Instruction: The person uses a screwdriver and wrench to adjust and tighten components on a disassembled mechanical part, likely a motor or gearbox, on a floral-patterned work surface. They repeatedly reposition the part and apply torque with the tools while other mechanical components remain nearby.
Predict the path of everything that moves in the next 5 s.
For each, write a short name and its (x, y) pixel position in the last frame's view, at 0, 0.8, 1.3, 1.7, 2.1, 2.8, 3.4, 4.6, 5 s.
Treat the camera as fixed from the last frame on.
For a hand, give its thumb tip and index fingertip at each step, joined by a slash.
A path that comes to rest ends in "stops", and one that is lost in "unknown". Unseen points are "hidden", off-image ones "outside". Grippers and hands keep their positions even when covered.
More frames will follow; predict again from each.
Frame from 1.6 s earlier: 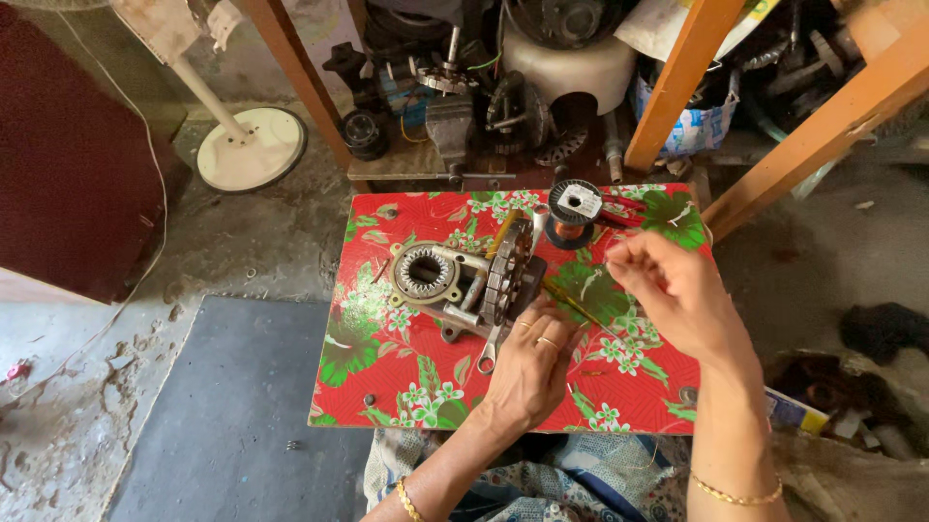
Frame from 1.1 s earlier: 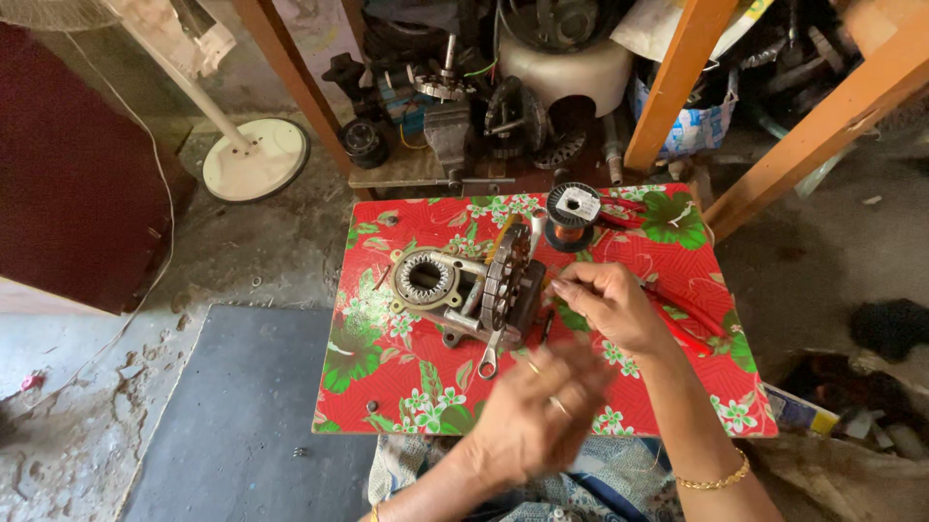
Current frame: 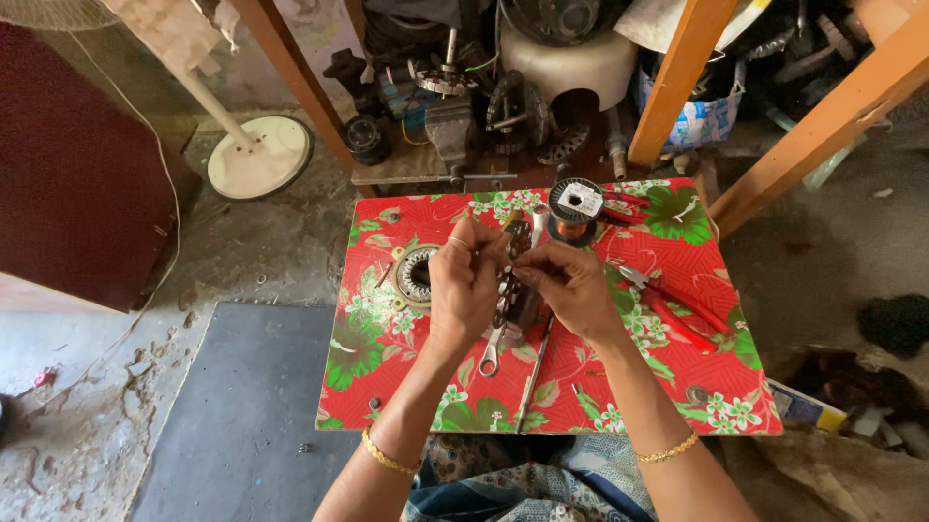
thin copper wire strand: (505, 262) (500, 256) (519, 231) (524, 234) (534, 262) (553, 257) (529, 239) (536, 288) (543, 282)
left hand: (495, 244)/(497, 242) (479, 224)/(476, 235) (498, 231)/(496, 240) (496, 234)/(494, 237) (479, 229)/(472, 223) (538, 298)/(545, 260) (511, 236)/(514, 235) (464, 228)/(460, 220) (540, 302)/(539, 286)
right hand: (522, 275)/(519, 266) (520, 275)/(517, 270) (584, 227)/(566, 243) (566, 230)/(557, 249) (561, 272)/(551, 281) (581, 241)/(570, 249) (537, 246)/(520, 253) (560, 296)/(576, 312) (552, 283)/(559, 296)

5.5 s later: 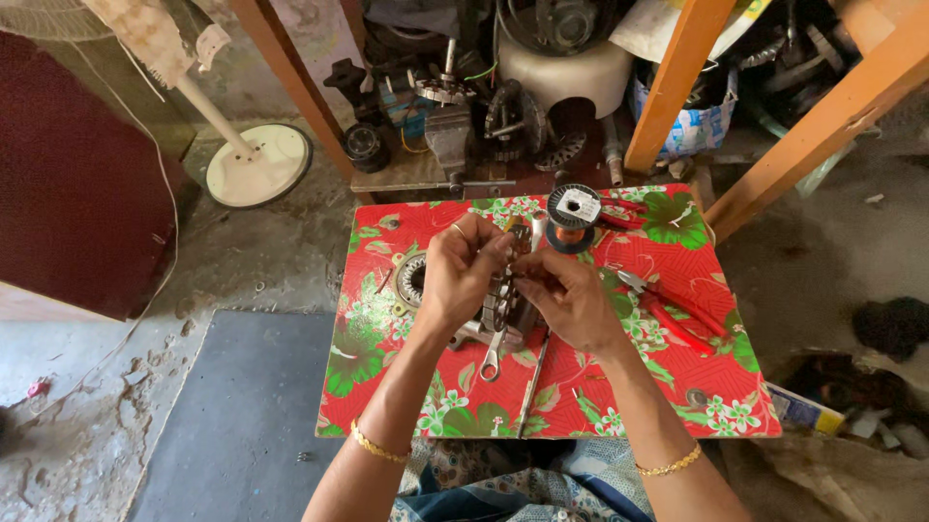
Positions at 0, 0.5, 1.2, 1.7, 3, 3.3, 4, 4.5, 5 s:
round slotted motor stator: (505, 278) (505, 278) (505, 278) (505, 278) (505, 278) (505, 278) (527, 275) (513, 261) (531, 240)
thin copper wire strand: (512, 262) (509, 245) (536, 316) (542, 281) (528, 243) (549, 254) (534, 263) stops
left hand: (506, 238)/(502, 249) (490, 233)/(489, 241) (480, 231)/(475, 229) (532, 300)/(533, 291) (505, 234)/(503, 241) (498, 241)/(493, 238) (511, 247)/(501, 223) (522, 253)/(500, 246) (524, 254)/(499, 259)
right hand: (519, 285)/(519, 272) (529, 257)/(527, 262) (560, 327)/(547, 318) (544, 274)/(545, 276) (549, 257)/(543, 267) (572, 258)/(575, 268) (541, 270)/(536, 276) stops

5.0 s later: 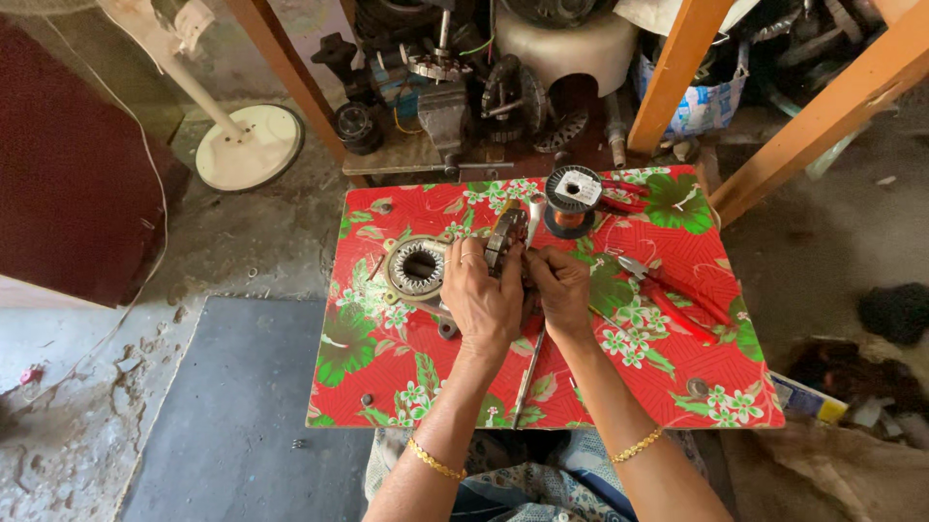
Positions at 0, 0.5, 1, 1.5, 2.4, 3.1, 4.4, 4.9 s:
yellow-handled screwdriver: (597, 313) (597, 313) (597, 313) (549, 290) hidden (731, 269) hidden hidden
thin copper wire strand: (525, 252) (521, 247) (563, 253) hidden hidden hidden hidden hidden
left hand: (514, 245)/(488, 250) (509, 244)/(482, 251) (510, 248)/(484, 254) (515, 251)/(487, 250) (513, 256)/(486, 253) (536, 248)/(487, 258) (514, 250)/(486, 257) (511, 248)/(485, 256)
right hand: (531, 256)/(528, 273) (526, 250)/(526, 274) (605, 253)/(598, 268) (564, 296)/(564, 284) (653, 210)/(665, 205) (689, 267)/(687, 254) (609, 243)/(610, 230) (570, 223)/(570, 218)

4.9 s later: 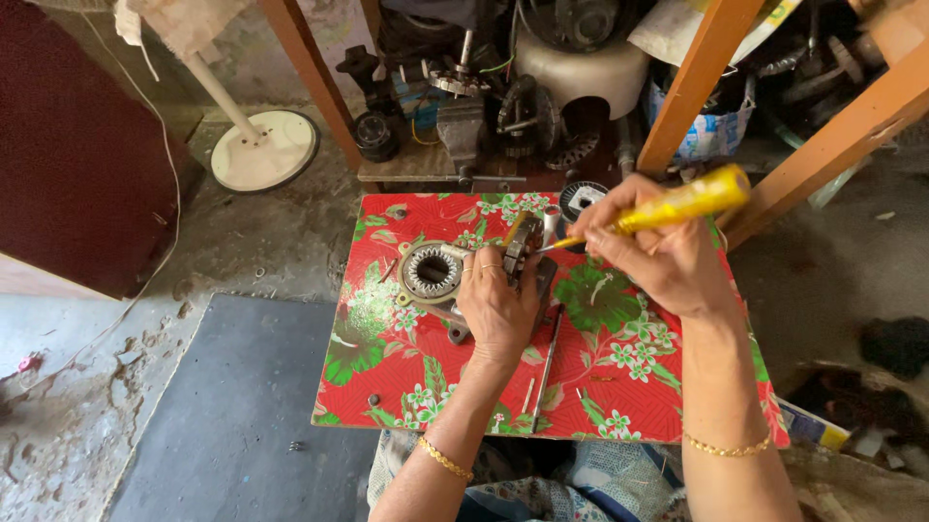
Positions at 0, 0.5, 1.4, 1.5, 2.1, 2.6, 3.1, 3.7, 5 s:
yellow-handled screwdriver: (660, 212) (683, 299) (667, 313) (667, 312) (656, 310) (674, 309) (656, 306) (647, 308) (577, 298)
right hand: (593, 233)/(593, 228) (598, 284)/(603, 284) (582, 291)/(584, 290) (580, 288)/(584, 289) (587, 292)/(588, 287) (599, 276)/(605, 272) (583, 269)/(586, 266) (579, 282)/(577, 279) (579, 305)/(585, 286)

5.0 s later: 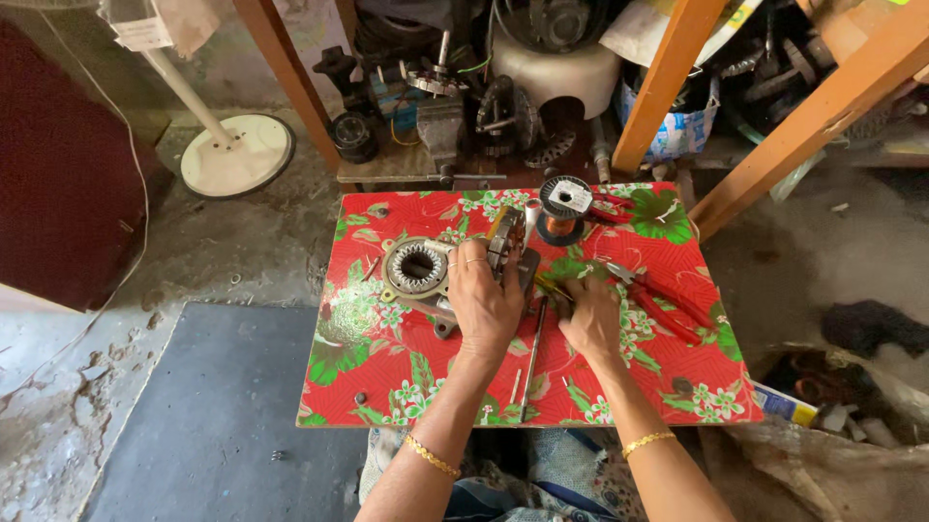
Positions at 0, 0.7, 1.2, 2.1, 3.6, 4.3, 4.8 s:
yellow-handled screwdriver: (557, 293) (558, 294) (559, 295) hidden (562, 317) (557, 262) (604, 264)
round slotted motor stator: (505, 246) (504, 249) (507, 251) (502, 259) stops
left hand: (510, 255)/(490, 254) (511, 259)/(491, 254) (513, 260)/(492, 255) (510, 272)/(484, 237) (499, 313)/(479, 288) (501, 306)/(481, 269) (504, 303)/(478, 266)
right hand: (560, 300)/(565, 281) (559, 307)/(567, 286) (560, 307)/(567, 287) (517, 272)/(523, 252) (571, 247)/(561, 248) (560, 277)/(560, 274) (586, 266)/(595, 259)

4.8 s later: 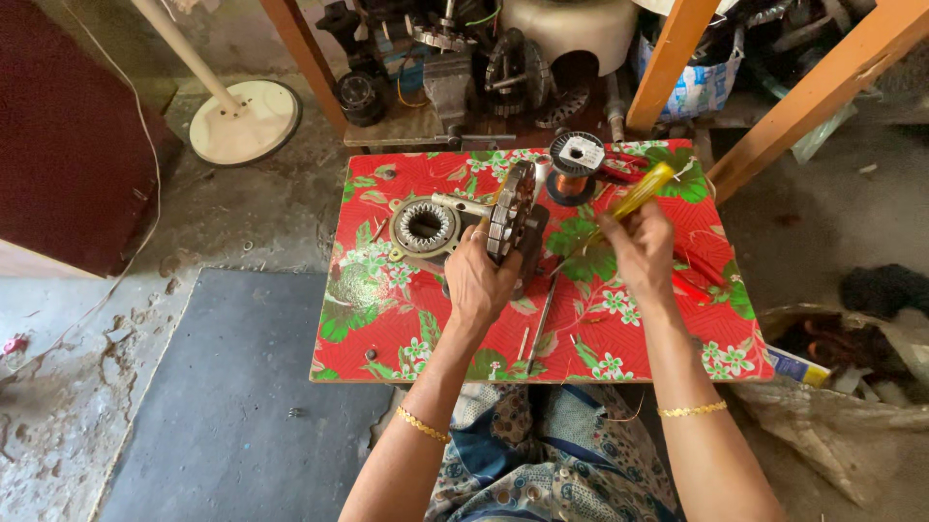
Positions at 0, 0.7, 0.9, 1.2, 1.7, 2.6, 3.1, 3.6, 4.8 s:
yellow-handled screwdriver: (621, 209) (596, 184) (600, 175) (594, 177) (570, 195) (575, 190) (565, 201) (565, 200) (568, 176)
left hand: (515, 252)/(489, 214) (518, 252)/(492, 217) (518, 255)/(490, 218) (518, 254)/(489, 218) (518, 255)/(491, 219) (518, 260)/(493, 225) (517, 253)/(496, 234) stops
right hand: (603, 215)/(612, 207) (579, 192)/(595, 182) (583, 183)/(604, 180) (575, 190)/(592, 179) (555, 216)/(561, 207) (558, 217)/(560, 219) (560, 171)/(585, 182) (585, 147)/(582, 161) (563, 175)/(579, 189)

